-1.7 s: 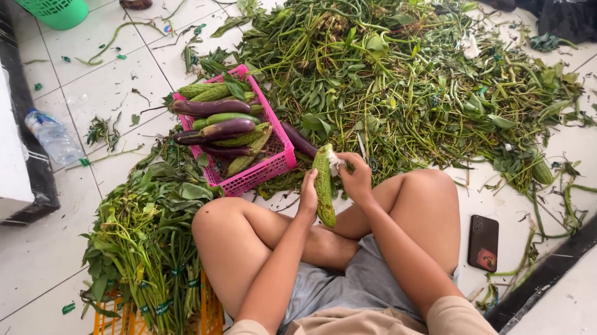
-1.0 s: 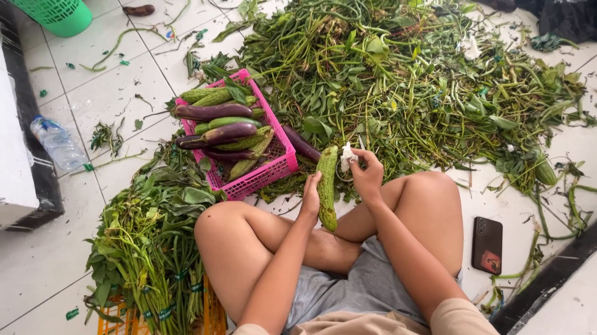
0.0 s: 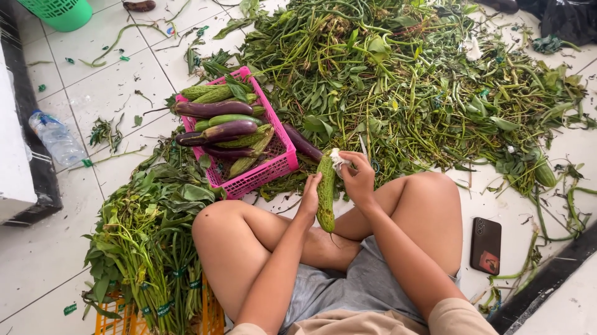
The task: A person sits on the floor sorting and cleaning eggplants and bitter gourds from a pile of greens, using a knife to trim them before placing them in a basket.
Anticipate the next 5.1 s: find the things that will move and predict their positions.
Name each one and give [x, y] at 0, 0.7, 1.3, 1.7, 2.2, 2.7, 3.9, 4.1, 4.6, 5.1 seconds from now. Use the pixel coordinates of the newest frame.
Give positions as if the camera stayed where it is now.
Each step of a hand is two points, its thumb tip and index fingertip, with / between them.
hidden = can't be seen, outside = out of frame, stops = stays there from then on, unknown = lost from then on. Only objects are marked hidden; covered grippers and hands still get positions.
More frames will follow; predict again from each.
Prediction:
green bitter gourd: [326, 190] [323, 191] [323, 189] [317, 185] [316, 184] [322, 187] [323, 186] [317, 182] [317, 184] [322, 185]
crumpled white tissue: [338, 160] [335, 157] [337, 155] [322, 165] [322, 166] [341, 159] [335, 163] [328, 170] [328, 169] [336, 162]
left hand: [325, 169]/[318, 172] [318, 164]/[313, 169] [320, 169]/[324, 170] [310, 166]/[304, 169] [310, 163]/[306, 166] [312, 168]/[320, 175] [321, 170]/[322, 171] [311, 168]/[314, 169] [313, 169]/[314, 170] [321, 173]/[322, 173]
right hand: [343, 163]/[339, 153] [342, 161]/[336, 150] [345, 158]/[337, 147] [329, 168]/[322, 159] [328, 173]/[323, 164] [345, 161]/[346, 153] [335, 167]/[337, 157] [330, 176]/[329, 167] [331, 174]/[330, 165] [338, 166]/[339, 155]

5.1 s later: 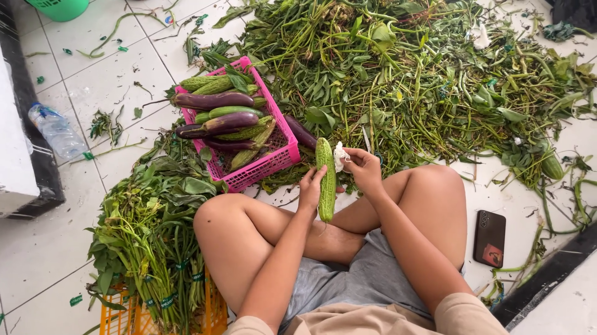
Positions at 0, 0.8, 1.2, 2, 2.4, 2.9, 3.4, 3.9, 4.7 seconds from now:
crumpled white tissue: [340, 156] [330, 160] [330, 160] [336, 167] [334, 169] [332, 174] stops
right hand: [343, 160]/[343, 149] [331, 171]/[329, 153] [335, 174]/[332, 145] [340, 175]/[336, 159] [337, 176]/[333, 162] [336, 178]/[329, 161] [336, 179]/[328, 162] [333, 182]/[328, 164] [338, 177]/[332, 165]

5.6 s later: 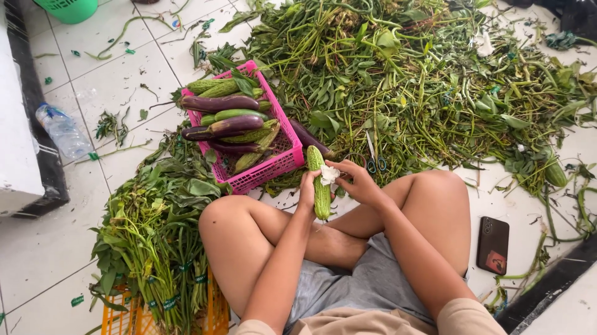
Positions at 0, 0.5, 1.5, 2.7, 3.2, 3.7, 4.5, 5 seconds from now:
right hand: [335, 179]/[326, 162] [334, 178]/[326, 167] [336, 175]/[335, 169] [334, 178]/[333, 173] [334, 181]/[331, 157] [333, 179]/[329, 173] [328, 184]/[319, 176] [332, 184]/[319, 177]

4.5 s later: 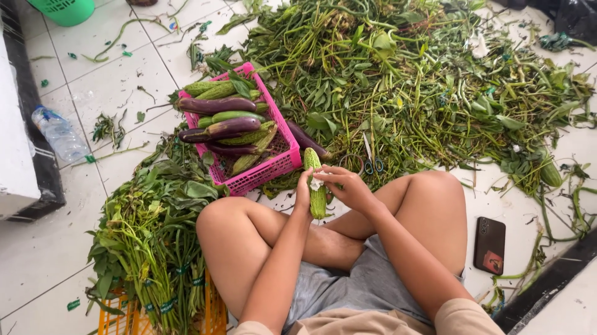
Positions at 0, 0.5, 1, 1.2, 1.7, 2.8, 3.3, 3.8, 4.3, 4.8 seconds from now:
crumpled white tissue: [316, 181] [318, 183] [319, 183] [318, 184] [318, 181] [329, 176] [329, 176] [329, 175] [332, 174] [326, 178]
left hand: [310, 166]/[321, 169] [309, 166]/[322, 172] [312, 166]/[313, 173] [311, 167]/[311, 176] [312, 168]/[310, 176] [325, 171]/[318, 171] [327, 174]/[317, 168] [326, 172]/[320, 166] [329, 174]/[318, 167] [326, 172]/[315, 169]
right hand: [325, 184]/[316, 177] [329, 185]/[316, 177] [328, 185]/[317, 179] [328, 185]/[317, 177] [319, 187]/[321, 178] [324, 183]/[327, 163] [339, 168]/[333, 172] [338, 175]/[336, 173] [345, 160]/[343, 156] [330, 175]/[328, 170]

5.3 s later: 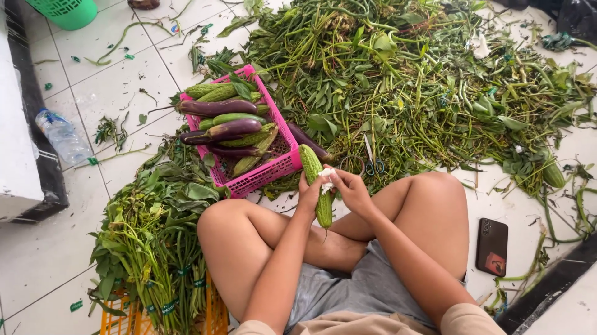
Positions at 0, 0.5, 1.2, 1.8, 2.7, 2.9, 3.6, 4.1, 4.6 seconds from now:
green bitter gourd: [319, 185] [317, 186] [327, 189] [320, 185] [322, 189] [323, 189] [332, 192] [319, 188] [331, 192]
crumpled white tissue: [326, 178] [320, 179] [329, 168] [323, 176] [327, 172] [327, 174] [337, 165] [322, 173] [338, 163]
left hand: [327, 175]/[315, 169] [321, 175]/[312, 169] [316, 168]/[333, 179] [306, 165]/[322, 170] [310, 165]/[327, 175] [309, 166]/[327, 174] [320, 170]/[339, 182] [301, 162]/[324, 173] [318, 167]/[337, 183]
right hand: [331, 175]/[325, 169] [322, 186]/[320, 168] [330, 172]/[327, 162] [326, 179]/[321, 174] [331, 179]/[329, 169] [331, 180]/[327, 171] [336, 168]/[335, 162] [327, 178]/[320, 172] [341, 168]/[337, 162]

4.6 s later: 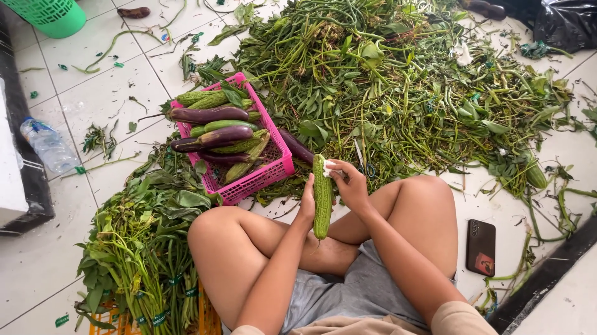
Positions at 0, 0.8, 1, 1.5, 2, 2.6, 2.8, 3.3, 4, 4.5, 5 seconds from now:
green bitter gourd: [322, 196] [325, 199] [325, 199] [319, 195] [311, 192] [310, 193] [311, 193] [325, 198] [313, 193] [327, 200] [321, 199]
crumpled white tissue: [328, 167] [334, 166] [332, 166] [324, 172] [316, 179] [315, 180] [315, 180] [334, 164] [315, 177] [335, 167] [324, 178]
left hand: [309, 171]/[328, 188] [319, 176]/[334, 189] [318, 177]/[333, 188] [307, 172]/[325, 186] [293, 171]/[313, 179] [293, 170]/[312, 176] [293, 169]/[312, 176] [318, 173]/[333, 187] [297, 170]/[311, 177] [317, 176]/[325, 179] [312, 172]/[313, 177]
right hand: [332, 172]/[327, 167] [337, 169]/[333, 164] [337, 169]/[332, 163] [329, 175]/[324, 170] [320, 182]/[315, 179] [320, 184]/[315, 180] [319, 184]/[314, 180] [337, 168]/[334, 162] [317, 182]/[314, 177] [337, 173]/[336, 167] [324, 183]/[323, 177]

